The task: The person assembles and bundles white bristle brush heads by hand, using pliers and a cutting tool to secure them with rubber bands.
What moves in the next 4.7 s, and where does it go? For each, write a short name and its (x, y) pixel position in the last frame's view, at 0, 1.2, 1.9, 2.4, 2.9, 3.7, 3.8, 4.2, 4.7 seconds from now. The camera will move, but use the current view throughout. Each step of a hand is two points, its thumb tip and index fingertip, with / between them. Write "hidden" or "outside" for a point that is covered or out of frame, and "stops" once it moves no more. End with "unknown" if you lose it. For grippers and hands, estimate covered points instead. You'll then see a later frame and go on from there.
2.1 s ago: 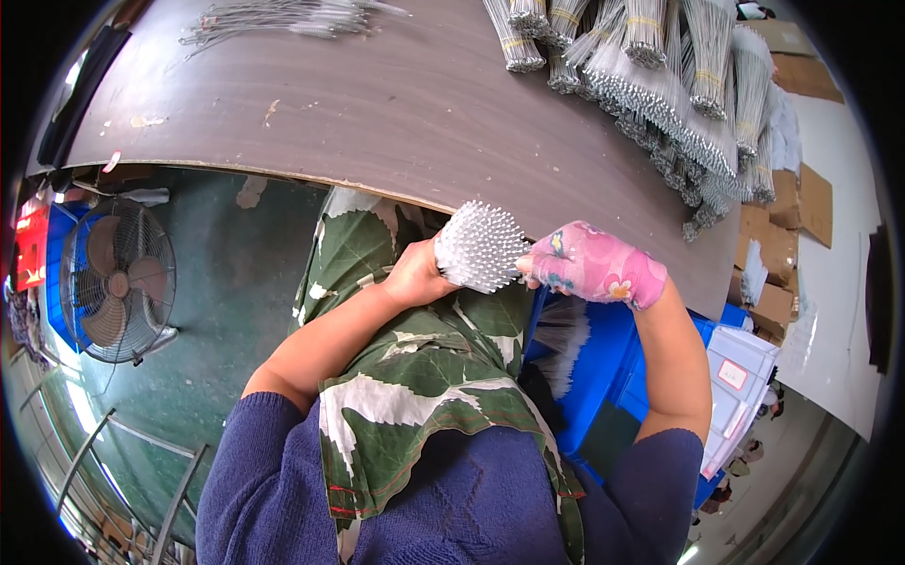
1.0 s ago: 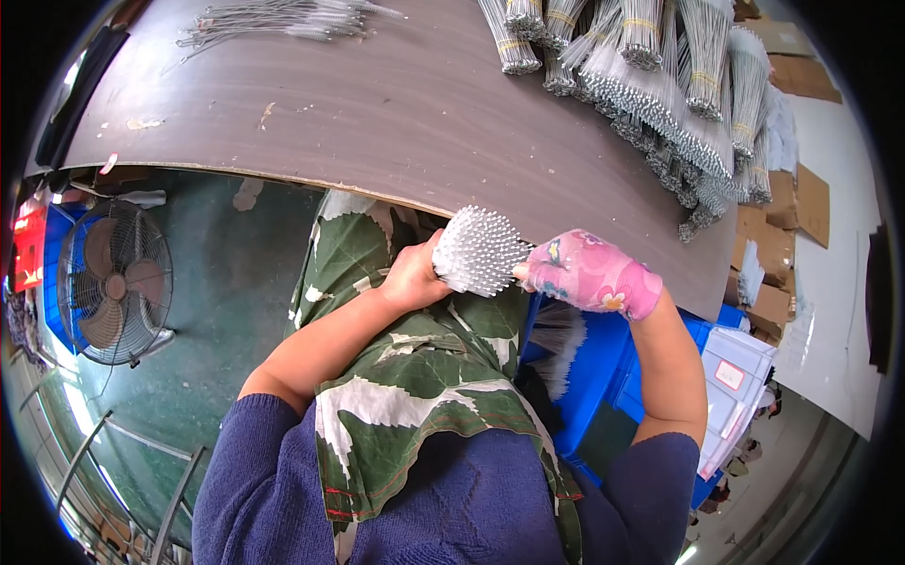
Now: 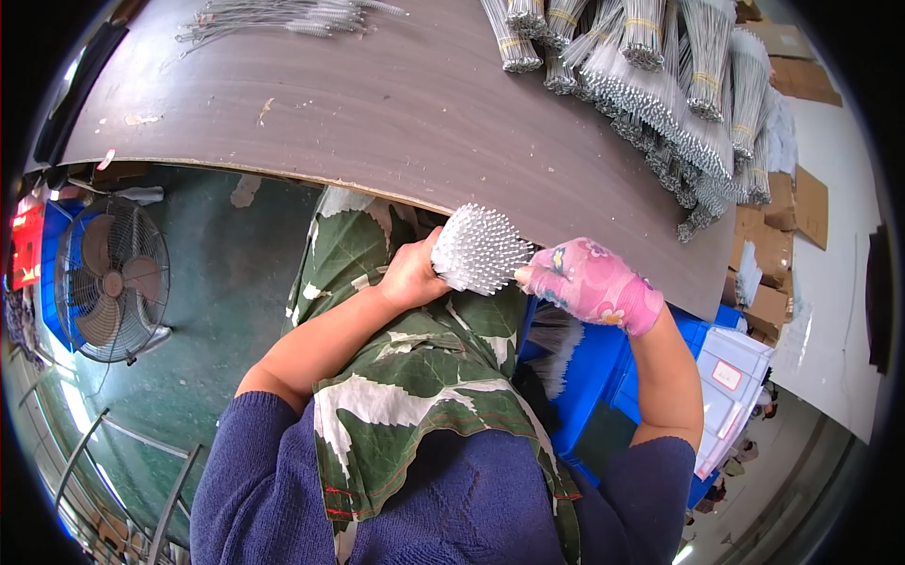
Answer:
bundle of white bristle brushes: (478, 249) (474, 246) (476, 246) (470, 249) (474, 249) (485, 250) (485, 247) (490, 241) (520, 254)
blue-handled snips: (534, 250) hidden hidden hidden (511, 214) (505, 203) (506, 201) (527, 181) hidden
left hand: (462, 278)/(458, 237) (461, 277)/(463, 250) (465, 277)/(463, 245) (464, 273)/(458, 237) (466, 282)/(465, 246) (482, 301)/(474, 238) (482, 297)/(475, 236) (476, 293)/(462, 246) (417, 261)/(419, 237)
right hand: (522, 275)/(543, 288) (508, 267)/(534, 277) (514, 266)/(536, 276) (490, 259)/(521, 267) (515, 224)/(519, 239) (501, 226)/(500, 205) (504, 220)/(504, 201) (521, 170)/(520, 167) (686, 248)/(689, 232)

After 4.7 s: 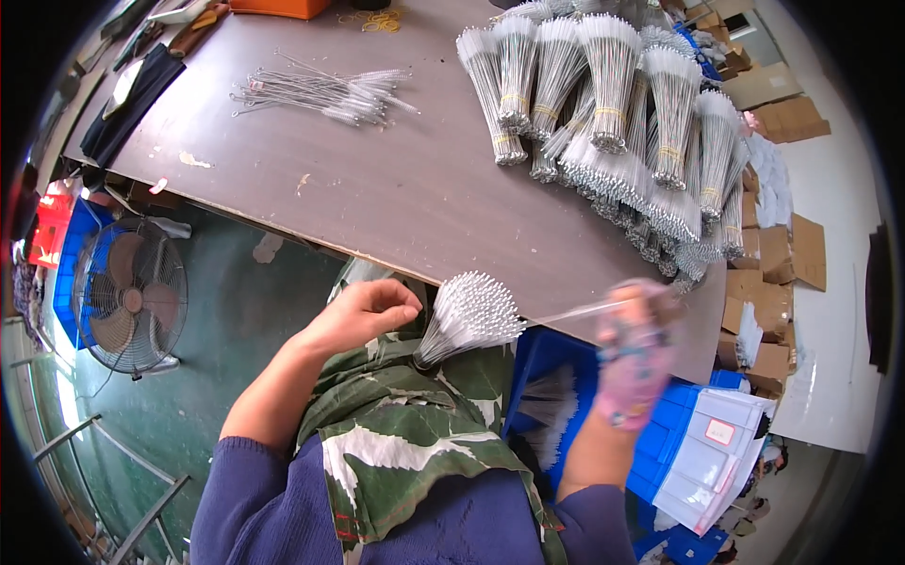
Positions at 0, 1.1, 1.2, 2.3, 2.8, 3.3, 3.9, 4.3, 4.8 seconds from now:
blue-handled snips: hidden hidden hidden hidden hidden hidden (510, 344) (516, 357) (521, 365)
single thin wire brush: (580, 311) (491, 322) (490, 322) (490, 324) (491, 321) (490, 321) (490, 334) (496, 342) (487, 336)
left hand: (416, 324)/(421, 305) (486, 324)/(498, 318) (486, 324)/(498, 319) (481, 326)/(493, 317) (481, 327)/(493, 316) (479, 323)/(492, 315) (481, 329)/(490, 326) (483, 339)/(493, 335) (478, 341)/(488, 331)
right hand: (638, 304)/(640, 290) (517, 333)/(516, 316) (516, 333)/(515, 317) (511, 339)/(511, 321) (508, 341)/(510, 322) (516, 332)/(506, 322) (519, 337)/(503, 341) (530, 336)/(496, 375) (543, 355)/(517, 373)

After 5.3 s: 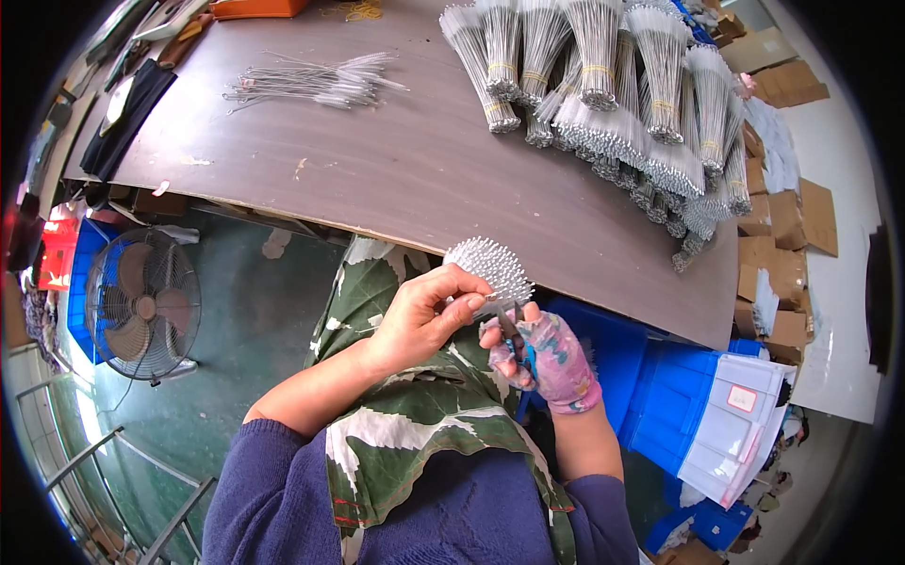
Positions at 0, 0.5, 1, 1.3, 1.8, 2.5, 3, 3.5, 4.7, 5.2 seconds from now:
blue-handled snips: (515, 335) (505, 333) (509, 330) (514, 330) hidden hidden (503, 309) hidden hidden hidden
single thin wire brush: (491, 298) (486, 298) (486, 303) (484, 308) (470, 301) (470, 296) (463, 298) (468, 316) (483, 285) (485, 285)
left hand: (477, 299)/(486, 295) (475, 301)/(483, 296) (470, 306)/(478, 300) (461, 307)/(469, 299) (459, 297)/(469, 300) (462, 300)/(469, 301) (457, 291)/(468, 299) (456, 306)/(465, 315) (473, 285)/(484, 288) (474, 285)/(482, 283)
right hand: (538, 298)/(491, 339) (523, 295)/(482, 338) (525, 295)/(487, 339) (563, 294)/(529, 326) (506, 307)/(493, 306) (508, 280)/(492, 273) (484, 312)/(474, 330) (536, 280)/(517, 300) (493, 301)/(501, 275) (495, 297)/(504, 274)

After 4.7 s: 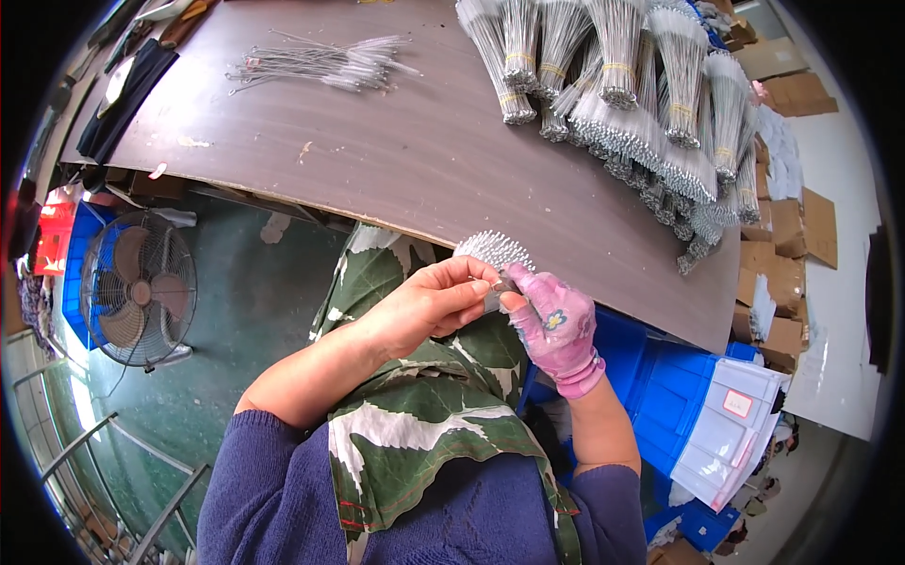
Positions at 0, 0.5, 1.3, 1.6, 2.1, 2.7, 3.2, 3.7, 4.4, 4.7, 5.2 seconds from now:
bundle of white bristle brushes: (492, 260) (492, 260) (492, 260) (492, 260) (484, 275) (483, 273) (482, 272) (481, 275) (483, 284) stops
blue-handled snips: hidden hidden (559, 291) (563, 285) (556, 298) (550, 308) (593, 296) (533, 301) (540, 290) (539, 280) hidden
single thin wire brush: (496, 281) (498, 281) (368, 54) hidden hidden hidden hidden hidden hidden hidden hidden
left hand: (487, 281)/(497, 284) (487, 281)/(496, 279) (363, 60)/(371, 45) (386, 178)/(389, 162) (485, 319)/(475, 279) (485, 312)/(485, 286) (482, 311)/(484, 287) (481, 325)/(468, 266) (476, 304)/(482, 278) (478, 306)/(478, 268) (477, 306)/(476, 269)
right hand: (506, 298)/(514, 272) (507, 294)/(517, 270) (555, 268)/(545, 264) (549, 283)/(541, 276) (550, 292)/(533, 287) (523, 309)/(526, 297) (580, 294)/(580, 283) (503, 309)/(511, 280) (548, 285)/(533, 303) (537, 289)/(536, 311) (539, 303)/(544, 324)

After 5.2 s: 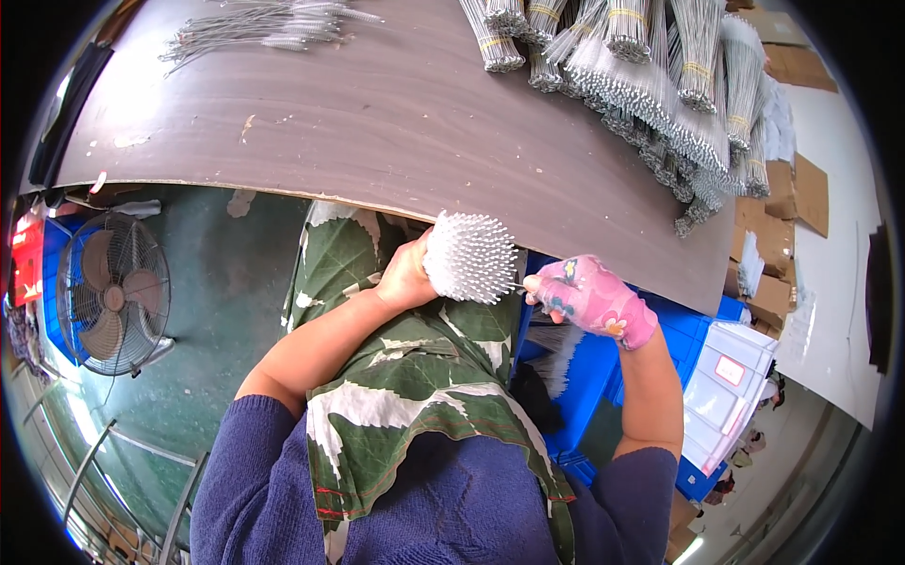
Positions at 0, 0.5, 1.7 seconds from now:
right hand: (532, 283)/(538, 303) (530, 277)/(532, 300) (535, 261)/(535, 291)

